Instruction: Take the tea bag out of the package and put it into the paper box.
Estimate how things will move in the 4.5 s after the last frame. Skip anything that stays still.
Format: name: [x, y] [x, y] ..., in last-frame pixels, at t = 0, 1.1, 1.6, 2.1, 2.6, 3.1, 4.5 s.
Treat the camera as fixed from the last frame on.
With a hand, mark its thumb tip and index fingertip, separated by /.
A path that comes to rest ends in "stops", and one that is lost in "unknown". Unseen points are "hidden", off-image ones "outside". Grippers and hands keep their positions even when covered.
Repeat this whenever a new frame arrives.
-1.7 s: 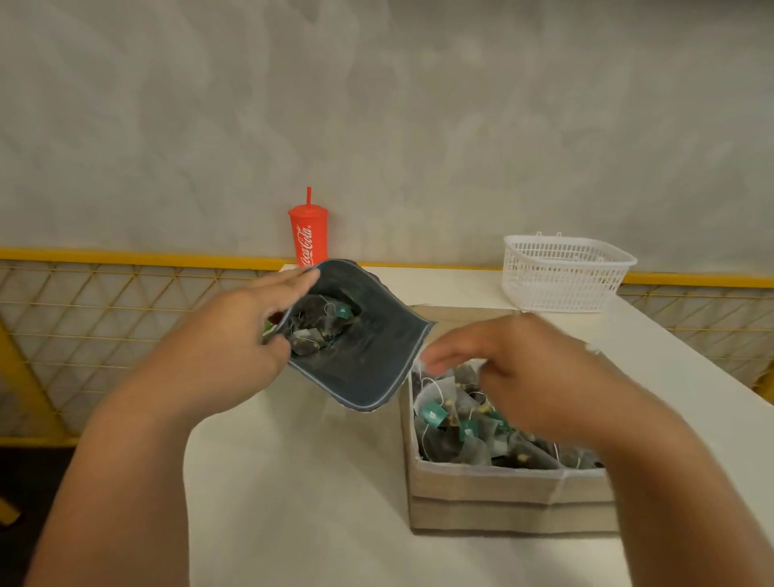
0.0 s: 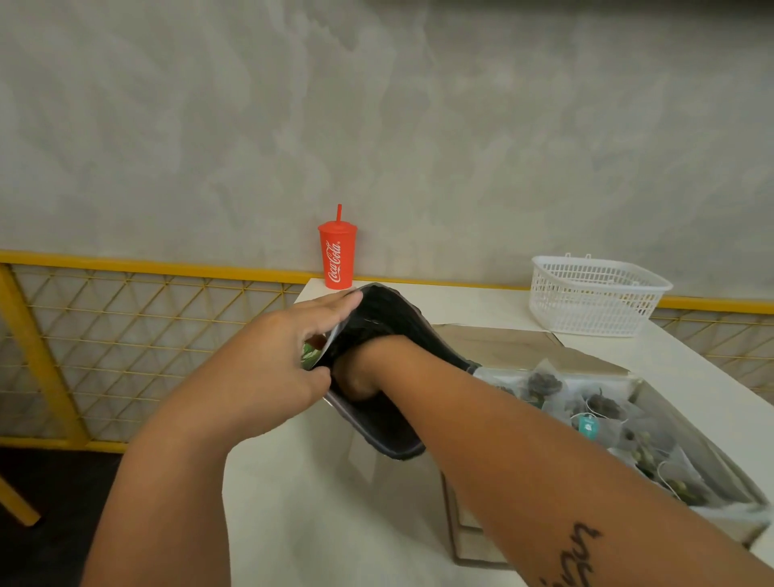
green tea pouch: [381, 363] [394, 367] [400, 366] [383, 385] [336, 391] [366, 415] [405, 258]
pyramid tea bag: hidden [631, 323] [635, 432] hidden hidden hidden hidden
left hand: [325, 362]/[374, 277] [332, 361]/[378, 283] [339, 364]/[386, 286] [324, 381]/[362, 294] [330, 452]/[306, 334] [204, 437]/[281, 433] [235, 149]/[239, 162]
right hand: [345, 388]/[335, 370] [645, 320]/[647, 315] [629, 405]/[611, 420] [423, 441]/[411, 388] [363, 450]/[355, 467] [516, 461]/[529, 493] [604, 310]/[575, 306]

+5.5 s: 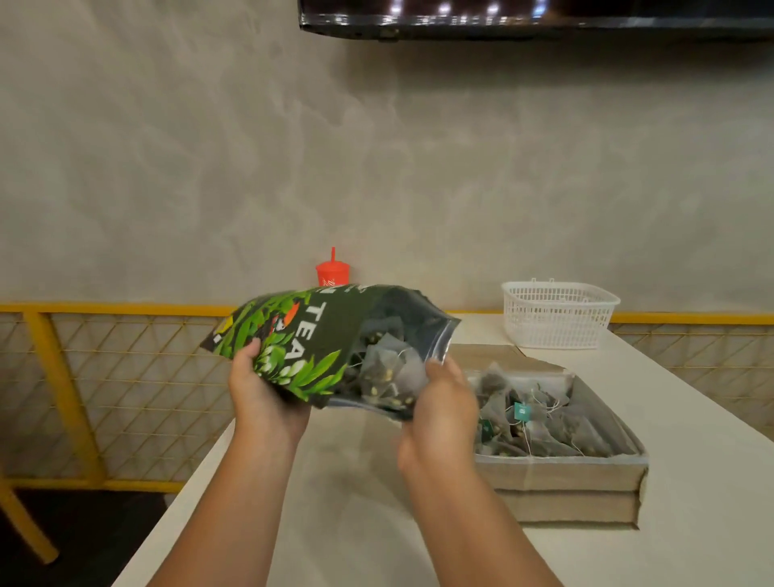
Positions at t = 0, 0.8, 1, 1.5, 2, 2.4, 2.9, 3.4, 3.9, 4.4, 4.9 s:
green tea pouch: [333, 345] [321, 394] [325, 392] [333, 380] [337, 369] [336, 380] [327, 379] [323, 381] [333, 386] [334, 386] [329, 379]
pyramid tea bag: hidden [328, 416] [328, 416] [328, 416] [330, 420] [332, 424] [333, 428] [326, 413] [433, 371] [436, 435] [436, 435]
left hand: [264, 339]/[292, 318] [272, 370]/[287, 377] [282, 362]/[267, 344] [281, 348]/[316, 319] [310, 351]/[337, 318] [315, 355]/[344, 323] [308, 352]/[335, 321] stops
right hand: [422, 364]/[406, 347] [335, 425]/[350, 375] [347, 410]/[360, 367] [351, 411]/[395, 355] [338, 402]/[331, 380] [342, 419]/[314, 394] [337, 414]/[309, 394] [332, 393]/[310, 386] [443, 360]/[429, 349] [443, 373]/[417, 370] [322, 405]/[307, 377]

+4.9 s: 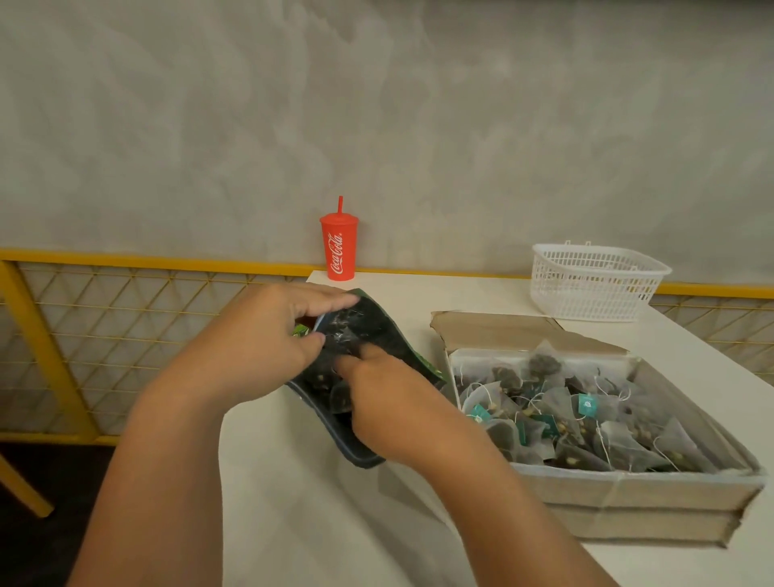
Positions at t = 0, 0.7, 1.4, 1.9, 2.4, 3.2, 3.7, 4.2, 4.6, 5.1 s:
green tea pouch: [357, 363] [347, 374] [354, 373] [357, 374] [361, 364] [366, 369] [351, 376] [366, 379] [364, 378] [351, 375]
pyramid tea bag: [342, 395] [360, 361] [480, 336] [474, 371] stops
pyramid tea bag: hidden [362, 403] [362, 403] [362, 403] hidden hidden [382, 396] [532, 357] [514, 391] [515, 391]
left hand: [322, 325]/[365, 286] [318, 323]/[357, 287] [315, 323]/[353, 287] [317, 322]/[357, 287] [322, 326]/[365, 292] [332, 332]/[379, 298] [322, 326]/[364, 294] [324, 327]/[367, 296] [322, 325]/[366, 293] [321, 324]/[364, 289]
right hand: [345, 393]/[324, 356] [385, 336]/[373, 346] [505, 325]/[492, 329] [482, 325]/[459, 323] [348, 401]/[332, 384] [369, 405]/[365, 396] [394, 357]/[374, 354] [550, 323]/[527, 330] [534, 361]/[514, 364] [361, 378]/[338, 362]

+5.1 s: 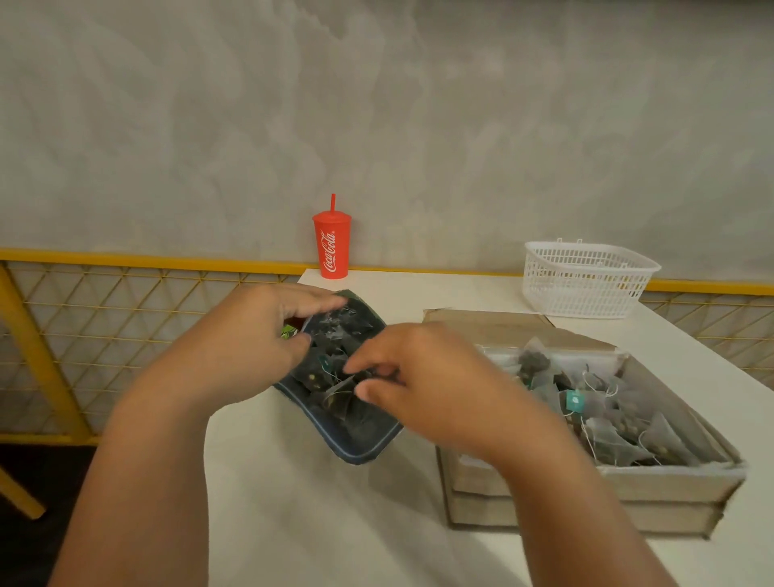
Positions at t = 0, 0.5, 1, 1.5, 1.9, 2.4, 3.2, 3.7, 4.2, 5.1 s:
green tea pouch: [340, 373] [348, 368] [348, 363] [358, 371] [362, 371] [363, 372] [345, 366] [349, 366] [344, 364] [376, 376]
pyramid tea bag: [341, 396] [342, 393] [343, 390] [435, 351] [536, 355] [536, 434] [541, 437] stops
left hand: [310, 322]/[352, 287] [313, 327]/[361, 294] [306, 323]/[367, 287] [307, 325]/[366, 289] [306, 325]/[365, 292] [307, 326]/[366, 292] [303, 323]/[362, 285] [296, 330]/[363, 292] [294, 330]/[361, 293] [329, 332]/[389, 303]
right hand: [349, 376]/[326, 360] [345, 405]/[338, 389] [362, 388]/[351, 375] [454, 324]/[423, 330] [544, 322]/[529, 325] [558, 420]/[527, 413] [390, 389]/[320, 368] [311, 371]/[301, 356] [329, 381]/[305, 364] [637, 347]/[637, 346]

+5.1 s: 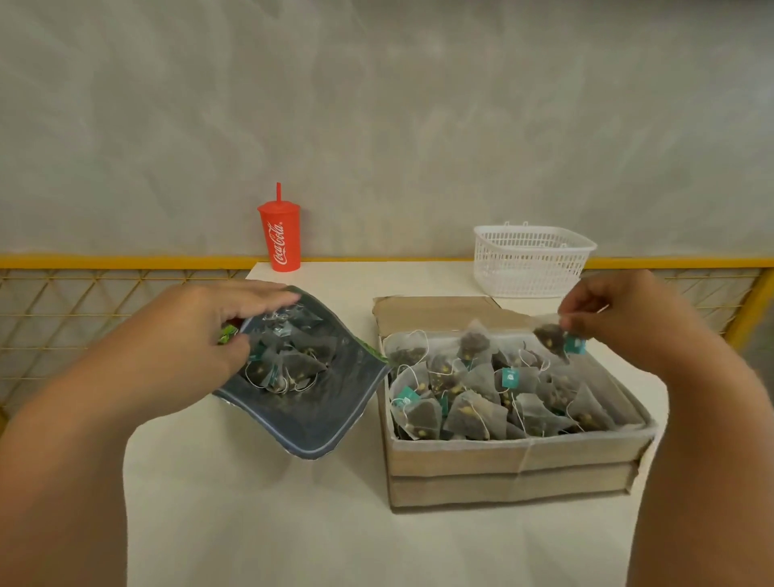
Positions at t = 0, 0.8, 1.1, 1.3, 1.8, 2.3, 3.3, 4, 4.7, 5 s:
green tea pouch: [302, 369] [290, 366] [274, 354] [278, 360] [272, 360] [275, 368] [280, 366] [263, 358] [273, 360] [275, 364]
pyramid tea bag: [558, 339] [537, 417] stops
pyramid tea bag: hidden hidden hidden hidden hidden [323, 350] [448, 334] [442, 336] stops
left hand: [253, 327]/[309, 293] [229, 318]/[287, 274] [226, 320]/[286, 276] [221, 324]/[284, 277] [219, 322]/[284, 276] [221, 323]/[279, 278] [220, 320]/[276, 274] [220, 318]/[281, 275] [214, 326]/[280, 279] [216, 327]/[284, 282]
right hand: [561, 322]/[559, 321] [393, 333]/[370, 323] [260, 393]/[237, 390] [275, 379]/[274, 365] [284, 381]/[267, 365] [329, 317]/[295, 321] [459, 305]/[436, 309] [267, 368]/[237, 364] [275, 376]/[274, 368] [289, 386]/[260, 363]

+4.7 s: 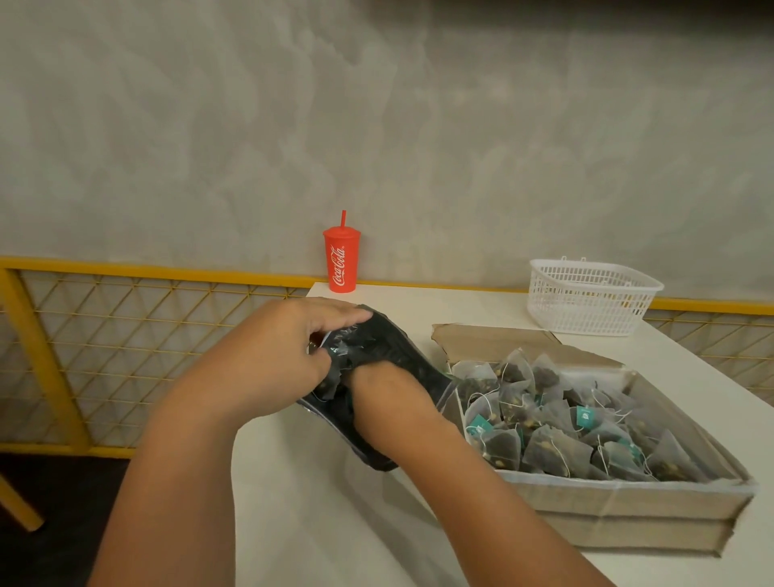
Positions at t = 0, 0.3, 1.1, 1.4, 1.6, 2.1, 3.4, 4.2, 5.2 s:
green tea pouch: [368, 378] [369, 382] [378, 388] [382, 387] [382, 387] [383, 389] [373, 394] [380, 395] [385, 391]
pyramid tea bag: hidden [366, 408] [675, 324] [646, 376] [653, 386] [646, 398] [646, 398] [646, 398] hidden
pyramid tea bag: hidden hidden hidden hidden hidden hidden hidden [403, 396] [585, 371]
left hand: [317, 342]/[378, 303] [318, 343]/[382, 307] [328, 340]/[385, 308] [333, 344]/[390, 313] [337, 342]/[393, 310] [334, 346]/[393, 317] [325, 347]/[390, 310] [335, 351]/[394, 313] [336, 352]/[392, 313]
right hand: [355, 393]/[351, 385] [371, 403]/[344, 379] [648, 311]/[639, 302] [646, 363]/[626, 353] [673, 389]/[641, 369] [668, 387]/[637, 366] [334, 392]/[326, 381] [418, 384]/[400, 394] [622, 371]/[589, 347]

